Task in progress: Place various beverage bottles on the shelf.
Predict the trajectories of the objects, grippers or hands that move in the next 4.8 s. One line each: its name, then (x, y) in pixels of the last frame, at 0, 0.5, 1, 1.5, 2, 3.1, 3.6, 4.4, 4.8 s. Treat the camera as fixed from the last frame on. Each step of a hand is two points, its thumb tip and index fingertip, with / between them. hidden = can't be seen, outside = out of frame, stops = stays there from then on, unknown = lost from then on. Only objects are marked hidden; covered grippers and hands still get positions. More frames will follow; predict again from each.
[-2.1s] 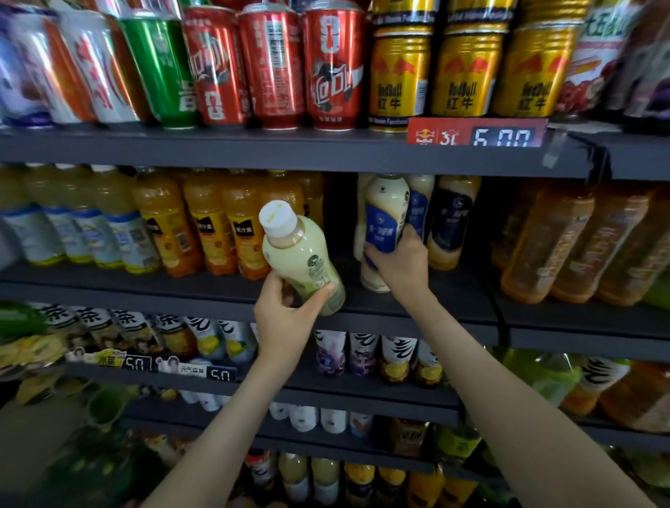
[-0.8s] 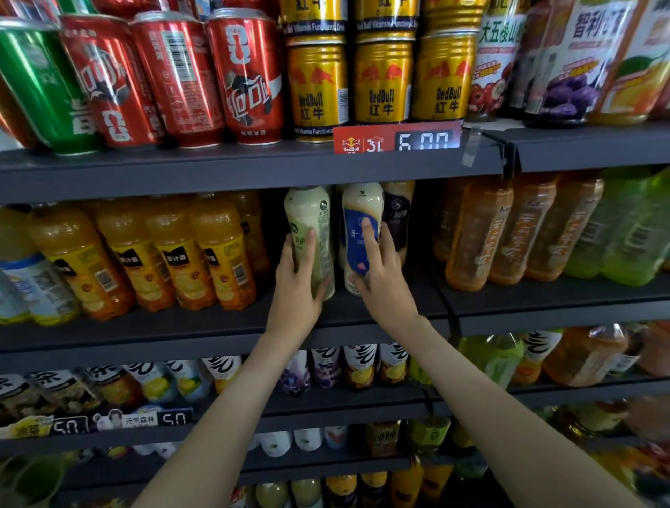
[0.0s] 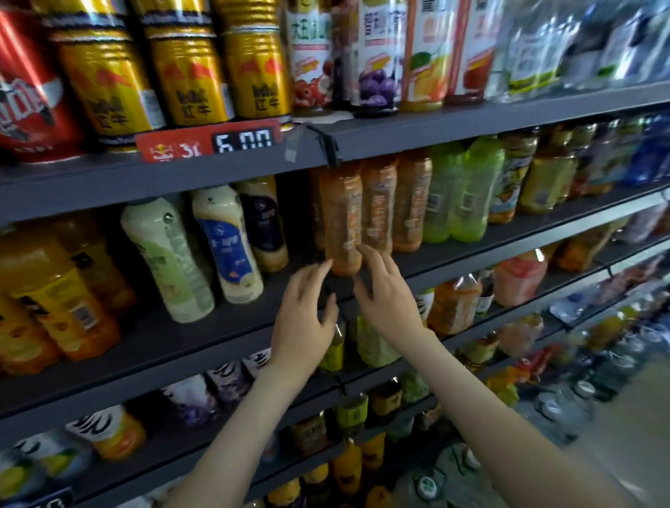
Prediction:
iced tea bottle with white cap and yellow-white label: (512, 176) (512, 176) (514, 174) (583, 171) outside outside (646, 148) (661, 137) (661, 137)
water bottle with light blue cap and label: hidden (631, 150) (631, 150) (631, 150) (631, 150) (648, 153) (660, 152) outside outside
left hand: (332, 293)/(328, 257) (499, 263)/(485, 232) (512, 220)/(514, 191) (575, 190)/(568, 172) (669, 181)/(662, 163) (661, 160)/(647, 136) outside/(662, 123) outside outside
right hand: (355, 272)/(358, 243) (549, 255)/(554, 228) (503, 194)/(517, 173) (569, 199)/(569, 178) outside outside (640, 164)/(638, 158) outside outside

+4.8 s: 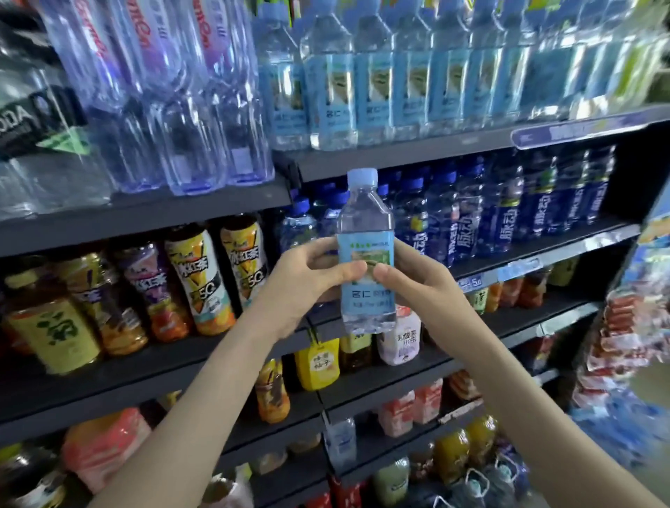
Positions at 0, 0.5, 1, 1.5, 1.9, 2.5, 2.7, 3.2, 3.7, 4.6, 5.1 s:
water bottle with light blue cap and label: (366, 253) (469, 157) (298, 70) (296, 69) (294, 71) (293, 74) (293, 74) (293, 74) hidden hidden hidden
left hand: (363, 268)/(364, 248) (481, 174)/(473, 145) (319, 79)/(275, 49) (313, 88)/(266, 56) (302, 122)/(279, 57) (298, 132)/(278, 62) (303, 130)/(284, 68) (208, 302)/(186, 264) outside outside outside
right hand: (376, 266)/(361, 241) (502, 197)/(497, 160) (395, 115)/(400, 81) (355, 127)/(359, 98) (327, 136)/(330, 83) (329, 141)/(329, 95) (328, 144)/(330, 96) (267, 280)/(258, 244) outside outside outside

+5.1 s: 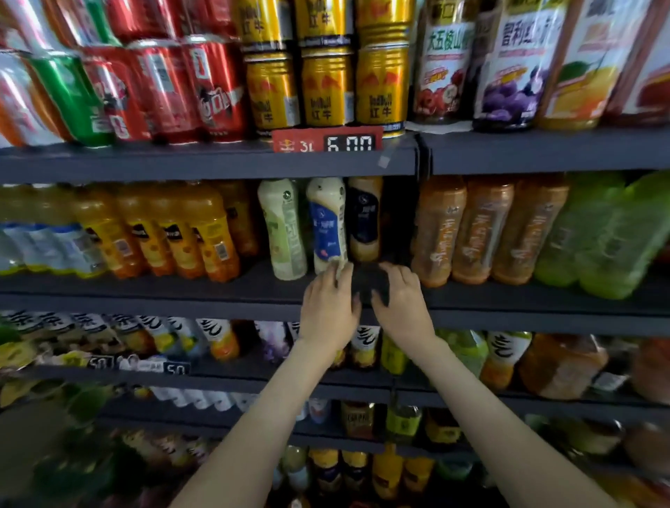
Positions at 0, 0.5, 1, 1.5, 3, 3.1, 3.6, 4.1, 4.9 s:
left hand: (354, 297)/(345, 267) (524, 321)/(519, 285) outside outside outside outside outside outside outside
right hand: (377, 291)/(381, 265) (540, 298)/(547, 276) outside outside outside outside outside outside outside

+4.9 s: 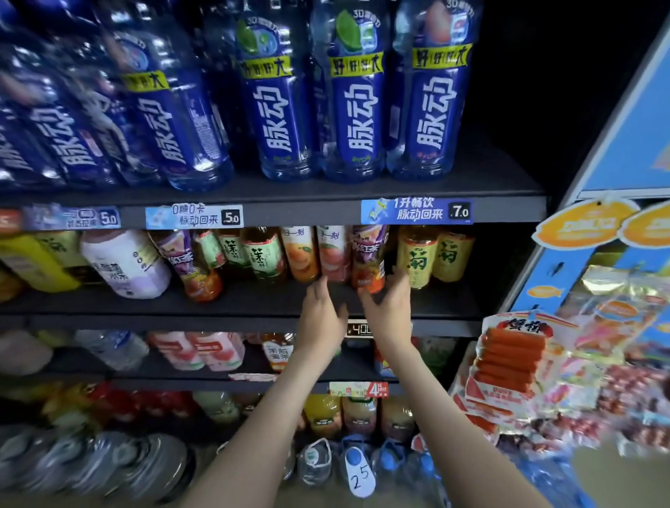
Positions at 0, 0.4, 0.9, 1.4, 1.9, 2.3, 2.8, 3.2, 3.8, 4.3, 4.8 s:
iced tea bottle with purple cap and label: (368, 258) (369, 253) (286, 278) outside outside outside outside outside outside stops
left hand: (343, 300)/(324, 272) (310, 315)/(304, 293) (283, 327)/(270, 282) outside outside outside outside outside outside outside outside
right hand: (362, 289)/(392, 269) (356, 258)/(382, 249) (262, 315)/(283, 274) outside outside outside outside outside outside outside outside

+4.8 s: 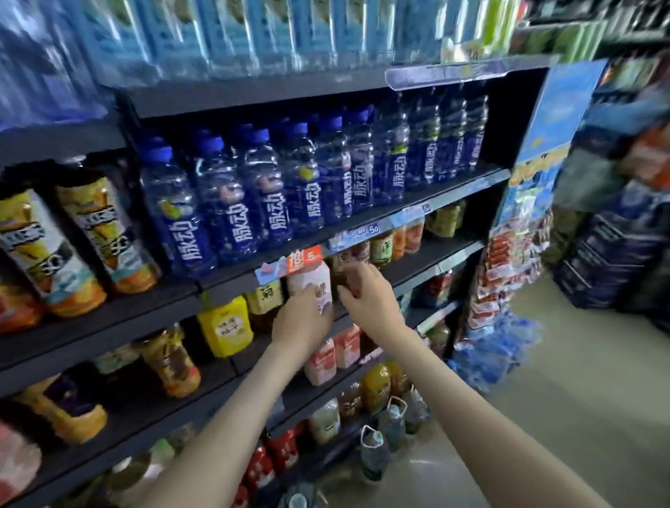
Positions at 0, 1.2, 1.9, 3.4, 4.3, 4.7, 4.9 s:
iced tea bottle with purple cap and label: hidden (368, 263) (70, 276) outside stops
left hand: (326, 300)/(319, 294) (352, 307)/(339, 298) (61, 346)/(28, 322) outside outside outside outside
right hand: (341, 285)/(343, 269) (362, 291)/(365, 270) (54, 325)/(70, 288) outside outside/(17, 250) outside/(7, 298) outside

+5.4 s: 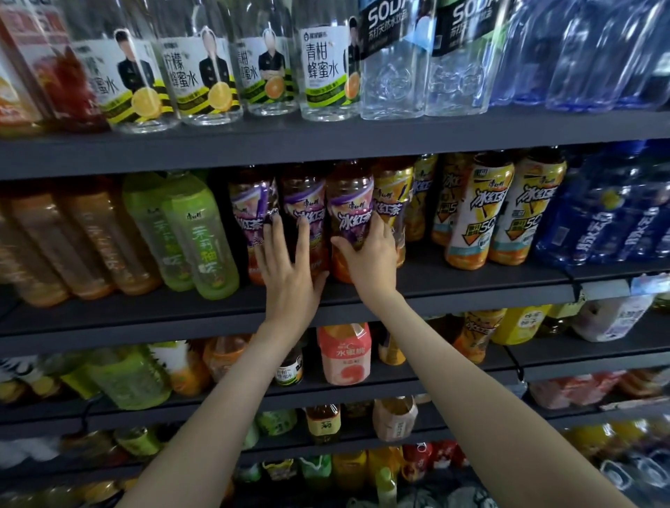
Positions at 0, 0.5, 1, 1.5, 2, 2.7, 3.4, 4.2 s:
iced tea bottle with yellow cap and gold label: (478, 334) (478, 334) (477, 330) (482, 349) (438, 227) (425, 213) (427, 201) (427, 201)
orange drink bottle with dark label and white cap: (390, 349) (390, 349) (390, 349) (390, 349) (390, 349) (390, 349) (390, 349) (406, 363)
left hand: (322, 272)/(299, 219) (396, 309)/(403, 279) (428, 346)/(437, 323) (421, 347)/(429, 330) (374, 268)/(374, 217) (341, 271)/(357, 214) (365, 342)/(358, 307) (391, 402)/(375, 367)
right hand: (336, 235)/(375, 210) (429, 306)/(434, 302) (465, 331)/(489, 323) (468, 373)/(491, 345) (431, 248)/(458, 228) (417, 245)/(454, 215) (410, 351)/(422, 340) (385, 386)/(402, 370)

